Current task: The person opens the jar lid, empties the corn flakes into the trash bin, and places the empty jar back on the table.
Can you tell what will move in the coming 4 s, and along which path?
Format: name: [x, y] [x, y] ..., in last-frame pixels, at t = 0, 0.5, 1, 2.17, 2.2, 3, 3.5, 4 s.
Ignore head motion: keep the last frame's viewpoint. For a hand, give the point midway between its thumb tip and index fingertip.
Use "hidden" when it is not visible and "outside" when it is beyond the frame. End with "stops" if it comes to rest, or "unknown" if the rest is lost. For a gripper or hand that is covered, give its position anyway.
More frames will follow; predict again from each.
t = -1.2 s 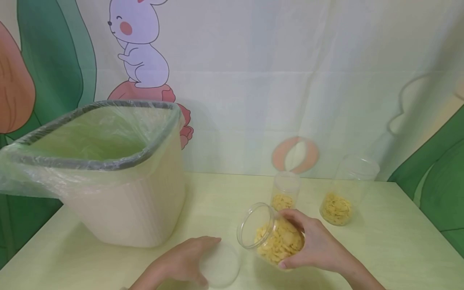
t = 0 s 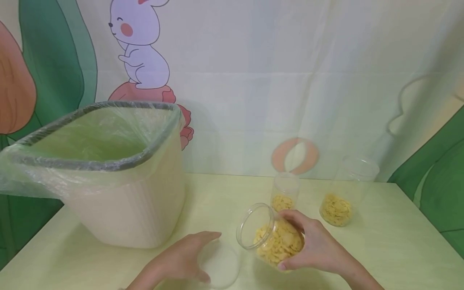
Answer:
clear plastic jar: [270, 237] [270, 233] [264, 228] [247, 211] [247, 211] [238, 201] [232, 192] [223, 181]
left hand: [216, 247] [217, 239] [214, 230] [191, 213] [190, 213] [162, 207] [136, 200] [97, 184]
right hand: [273, 231] [272, 228] [268, 224] [252, 210] [252, 210] [243, 200] [238, 192] [233, 181]

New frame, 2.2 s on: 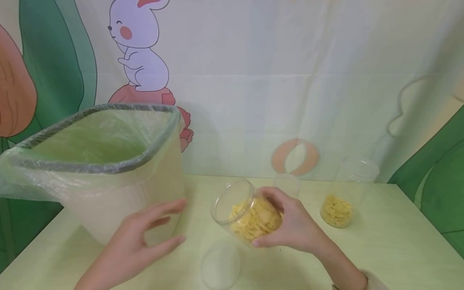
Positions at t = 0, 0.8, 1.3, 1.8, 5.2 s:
clear plastic jar: [246, 213] [237, 203] [231, 194] [222, 182] [179, 120]
left hand: [190, 215] [162, 209] [136, 203] [96, 186] [45, 152]
right hand: [252, 211] [243, 201] [238, 194] [232, 183] [193, 126]

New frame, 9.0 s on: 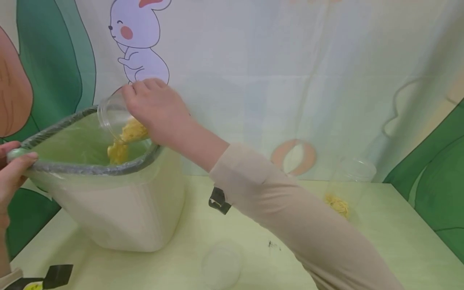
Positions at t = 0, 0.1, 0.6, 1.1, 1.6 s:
clear plastic jar: [129, 118] [128, 118] [122, 128] [114, 133] [113, 131]
right hand: [152, 109] [151, 110] [139, 113] [123, 115] [124, 110]

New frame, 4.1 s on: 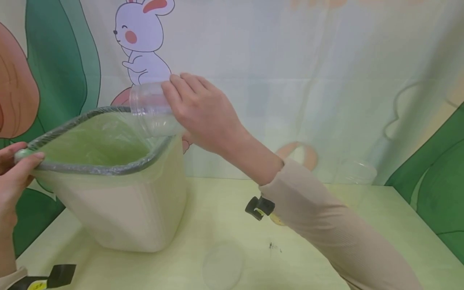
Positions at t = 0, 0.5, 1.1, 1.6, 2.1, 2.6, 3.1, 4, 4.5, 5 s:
clear plastic jar: [161, 110] [170, 112] [185, 114] [199, 120] [210, 131] [219, 145] [226, 159] [238, 180] [240, 188] [245, 199]
right hand: [182, 108] [188, 117] [201, 118] [212, 125] [224, 136] [233, 147] [239, 160] [247, 180] [250, 188] [254, 199]

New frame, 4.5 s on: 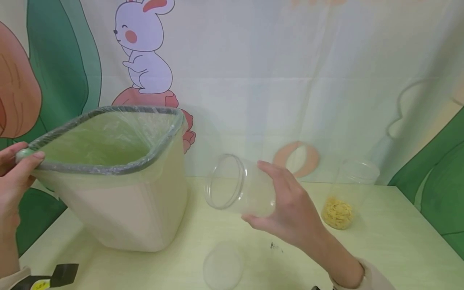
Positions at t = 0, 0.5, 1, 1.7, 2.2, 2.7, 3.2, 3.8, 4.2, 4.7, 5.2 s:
clear plastic jar: [241, 187] [246, 198] [249, 208] [253, 217] [254, 223] [255, 232] [255, 241] [257, 247] [257, 249] [255, 252] [254, 254]
right hand: [251, 187] [255, 198] [257, 207] [259, 216] [260, 222] [260, 227] [260, 234] [263, 239] [262, 242] [260, 245] [260, 247]

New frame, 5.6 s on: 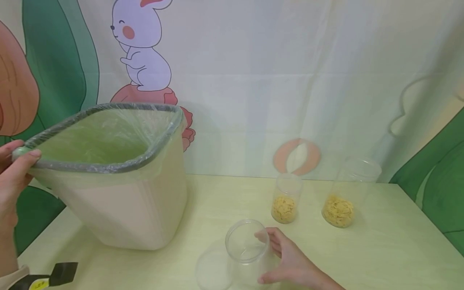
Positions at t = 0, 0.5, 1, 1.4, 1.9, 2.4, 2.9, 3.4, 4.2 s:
left hand: [47, 148] [48, 148] [48, 148] [48, 150] [48, 147] [47, 147] [44, 151] [34, 151] [46, 167]
right hand: [256, 246] [253, 246] [253, 248] [254, 248] [255, 249] [255, 250] [257, 250] [264, 247] [278, 235]

